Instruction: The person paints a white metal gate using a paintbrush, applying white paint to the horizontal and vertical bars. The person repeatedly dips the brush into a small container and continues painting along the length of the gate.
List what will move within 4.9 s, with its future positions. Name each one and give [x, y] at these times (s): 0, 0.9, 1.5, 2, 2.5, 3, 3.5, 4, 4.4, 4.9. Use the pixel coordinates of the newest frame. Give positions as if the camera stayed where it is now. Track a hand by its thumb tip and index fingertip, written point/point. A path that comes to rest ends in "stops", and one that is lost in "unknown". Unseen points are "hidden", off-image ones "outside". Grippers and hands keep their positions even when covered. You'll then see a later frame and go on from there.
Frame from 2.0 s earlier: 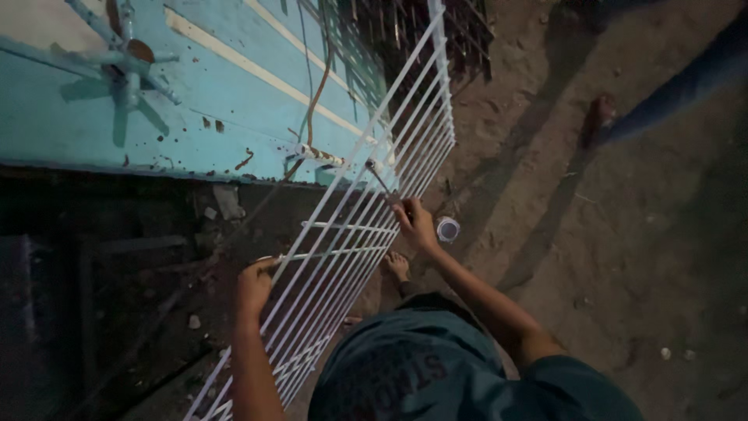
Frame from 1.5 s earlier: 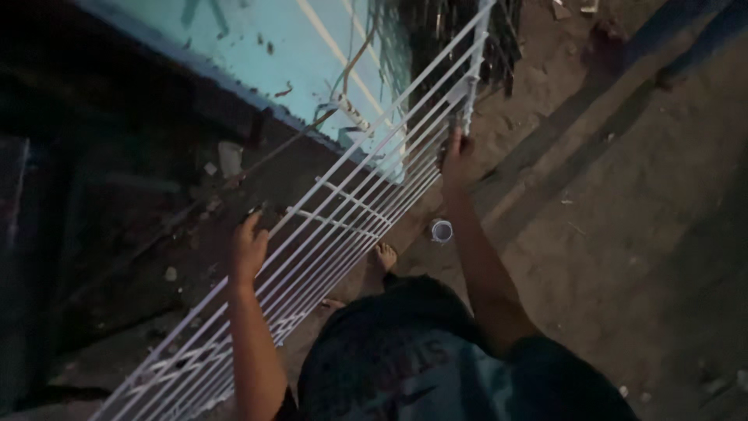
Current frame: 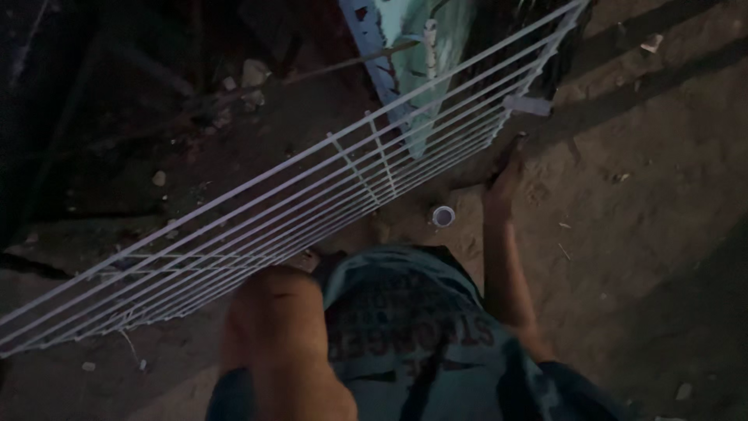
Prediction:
small paint roller: [524, 124] [492, 117] [450, 161] [403, 195] [373, 241] [261, 264] [122, 296] [104, 307] [145, 283] [116, 297]
left hand: outside outside outside/[17, 373] [36, 387]/[4, 328] [127, 282]/[122, 270] [25, 328]/[11, 327] [51, 310]/[31, 300] [61, 310]/[44, 302] [66, 309]/[47, 302] [63, 308]/[51, 307]
right hand: [519, 144]/[505, 152] [492, 138]/[479, 143] [453, 176]/[444, 190] [406, 216]/[403, 232] [379, 258]/[386, 279] [275, 278]/[275, 277] [133, 318]/[143, 320] [106, 314]/[127, 311] [149, 293]/[166, 279] [117, 305]/[146, 298]

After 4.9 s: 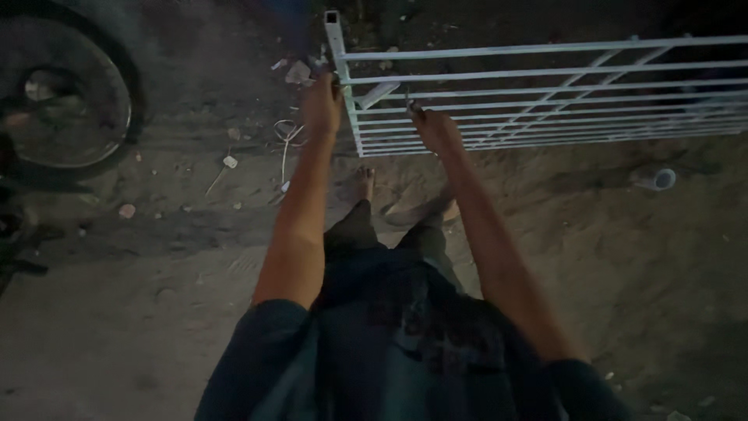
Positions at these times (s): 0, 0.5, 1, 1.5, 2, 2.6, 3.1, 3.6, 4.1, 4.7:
small paint roller: [395, 98] [502, 104] [478, 108] [411, 117] [478, 109] [486, 111] [465, 113] [535, 118] [536, 99] [538, 93]
left hand: [346, 80]/[336, 72] [343, 80]/[332, 55] [340, 84]/[331, 57] [341, 83]/[329, 55] [339, 83]/[329, 54] [333, 82]/[324, 67] [330, 79]/[318, 61] [326, 84]/[310, 61] [299, 99]/[266, 79] [382, 83]/[388, 55]
right hand: [404, 107]/[416, 115] [501, 126]/[511, 135] [487, 144]/[484, 129] [443, 140]/[429, 126] [496, 137]/[488, 131] [504, 139]/[499, 128] [481, 138]/[482, 140] [538, 147]/[546, 139] [527, 137]/[532, 114] [528, 125]/[533, 104]

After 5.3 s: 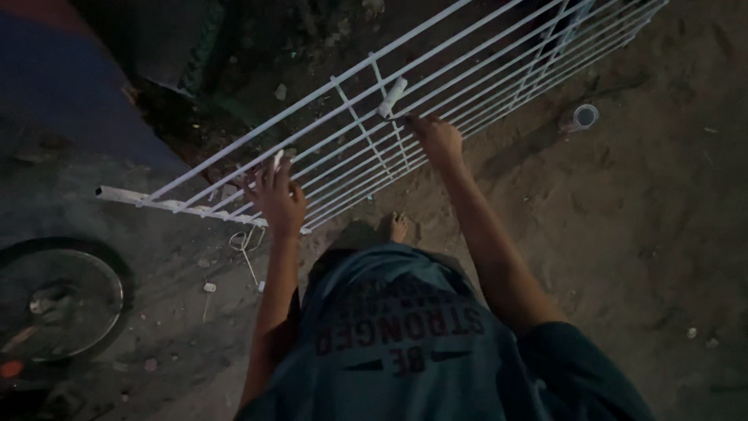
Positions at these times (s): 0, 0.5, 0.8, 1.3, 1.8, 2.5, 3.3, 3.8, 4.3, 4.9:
small paint roller: [396, 109] [414, 104] [414, 108] [406, 109] [431, 98] [488, 62] [496, 52] [455, 71] [476, 97] [474, 72]
left hand: [290, 182]/[288, 160] [329, 134]/[309, 101] [335, 109]/[330, 69] [329, 115]/[313, 68] [315, 104]/[307, 80] [326, 93]/[308, 67] [322, 84]/[305, 71] [315, 82]/[302, 76] [314, 96]/[303, 83] [323, 95]/[314, 84]
right hand: [416, 128]/[408, 116] [433, 128]/[425, 116] [432, 134]/[422, 122] [428, 126]/[418, 117] [465, 108]/[445, 105] [512, 76]/[500, 70] [514, 70]/[505, 65] [469, 79]/[465, 101] [482, 99]/[483, 115] [488, 77]/[495, 79]

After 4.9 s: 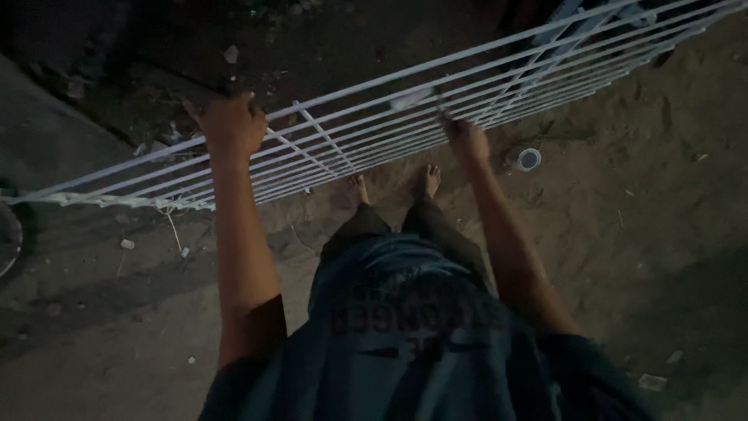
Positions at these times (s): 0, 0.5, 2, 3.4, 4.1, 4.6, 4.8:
small paint roller: [428, 104] [410, 96] [467, 87] [498, 87] [502, 92] [493, 98] [472, 104]
left hand: [259, 101]/[251, 86] [249, 88]/[235, 82] [225, 110]/[215, 103] [225, 101]/[214, 90] [233, 100]/[220, 91] [235, 99]/[227, 85] [235, 101]/[229, 90]
right hand: [439, 115]/[447, 115] [424, 107]/[437, 105] [478, 107]/[488, 110] [497, 108]/[496, 114] [494, 104]/[500, 116] [483, 109]/[484, 116] [466, 117]/[465, 122]

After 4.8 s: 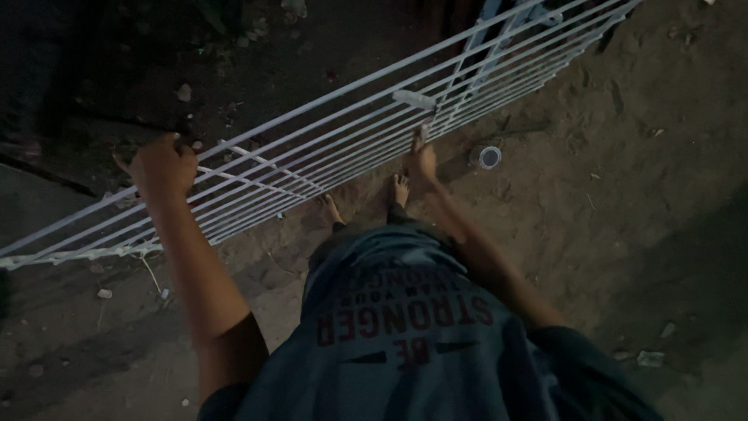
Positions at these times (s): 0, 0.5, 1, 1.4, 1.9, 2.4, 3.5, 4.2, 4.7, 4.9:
small paint roller: [418, 113] [433, 110] [469, 98] [467, 100] [471, 89] [470, 93] [464, 92] [472, 90] [475, 89] [469, 98]
left hand: [180, 142]/[174, 132] [183, 150]/[177, 138] [177, 156]/[167, 145] [169, 167]/[147, 144] [252, 127]/[237, 104] [342, 112]/[321, 70] [455, 29]/outside [450, 47]/outside [443, 54]/[445, 11] [429, 55]/[434, 19]
right hand: [414, 127]/[416, 131] [436, 123]/[427, 126] [460, 123]/[456, 121] [462, 109]/[452, 127] [468, 94]/[459, 113] [465, 99]/[453, 114] [460, 96]/[451, 112] [470, 90]/[473, 104] [472, 97]/[463, 117] [472, 106]/[464, 128]

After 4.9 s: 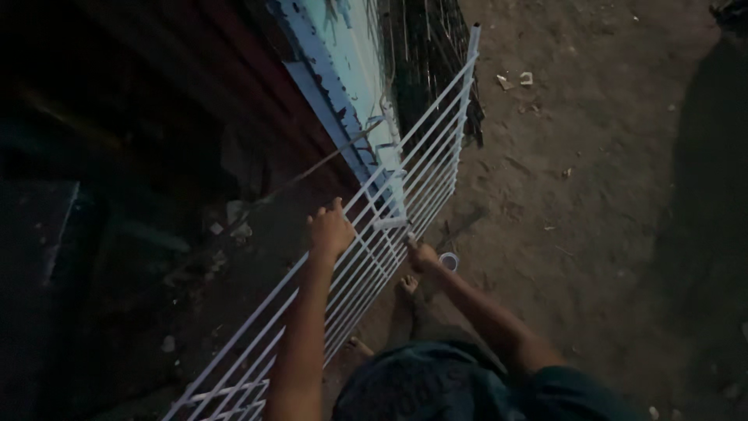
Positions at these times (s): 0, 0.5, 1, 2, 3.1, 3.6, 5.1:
small paint roller: [400, 230] [410, 210] [403, 218] [416, 212] [404, 203] [412, 201] [447, 154]
left hand: [344, 224]/[336, 199] [328, 218]/[317, 194] [332, 219]/[319, 197] [346, 215]/[335, 213] [335, 218]/[328, 220] [335, 228]/[326, 223] [311, 242]/[303, 237]
right hand: [405, 235]/[411, 254] [415, 213]/[417, 233] [407, 220]/[407, 239] [413, 218]/[410, 236] [404, 214]/[415, 220] [414, 210]/[423, 217] [446, 169]/[453, 175]

